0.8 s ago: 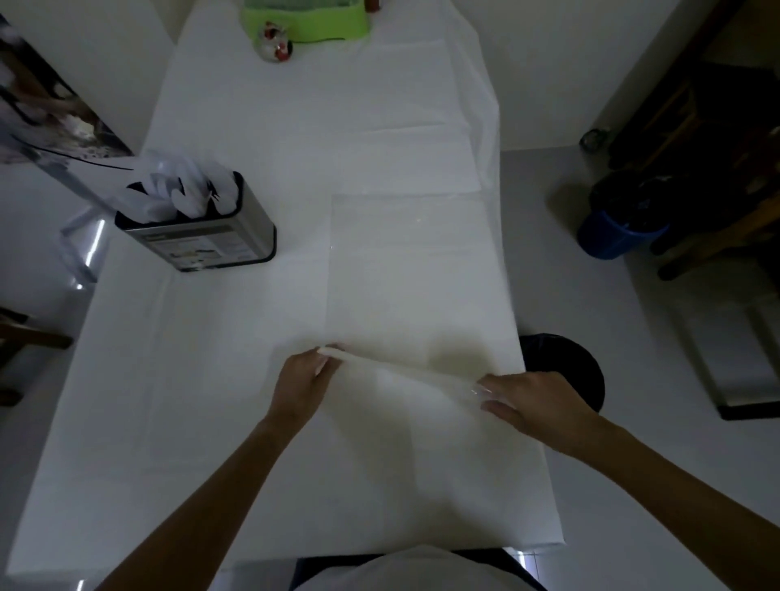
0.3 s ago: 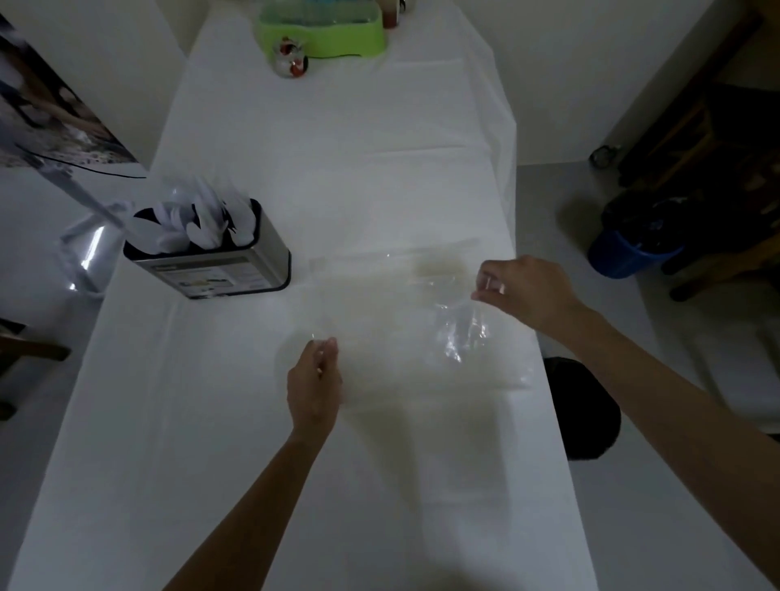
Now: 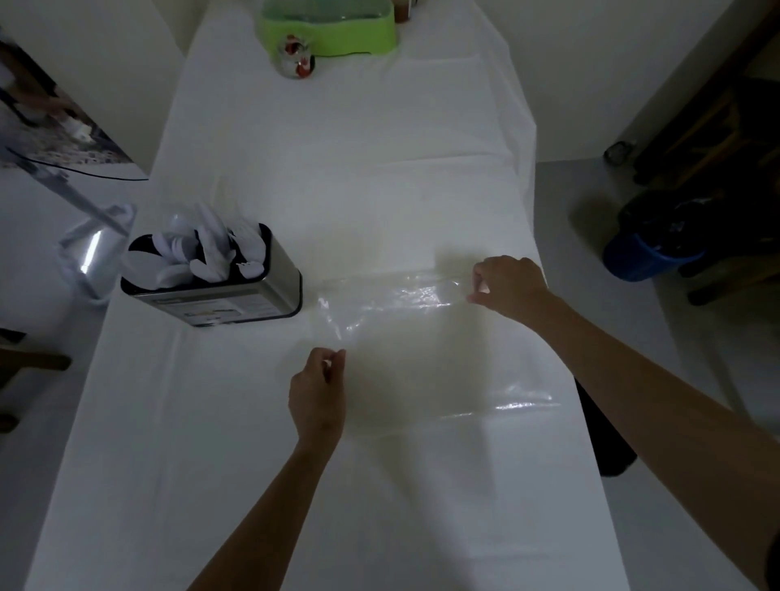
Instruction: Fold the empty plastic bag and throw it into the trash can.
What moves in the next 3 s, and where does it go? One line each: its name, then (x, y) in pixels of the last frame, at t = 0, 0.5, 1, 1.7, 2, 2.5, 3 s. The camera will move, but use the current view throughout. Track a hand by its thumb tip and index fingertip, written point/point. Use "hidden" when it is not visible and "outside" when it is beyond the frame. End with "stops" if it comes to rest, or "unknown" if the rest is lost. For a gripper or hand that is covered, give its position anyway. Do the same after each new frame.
clear plastic bag: (427, 347) (432, 347) (442, 379) (555, 446) (648, 486) outside (692, 470)
left hand: (336, 350)/(337, 364) (338, 342)/(332, 346) (347, 405)/(308, 401) (493, 452)/(486, 453) (585, 475)/(578, 474) (762, 465)/(771, 487) (652, 466)/(624, 445)
right hand: (471, 294)/(479, 290) (439, 298)/(447, 283) (483, 323)/(470, 327) (656, 450)/(655, 475) (745, 495)/(731, 510) outside (750, 471)/(738, 452)

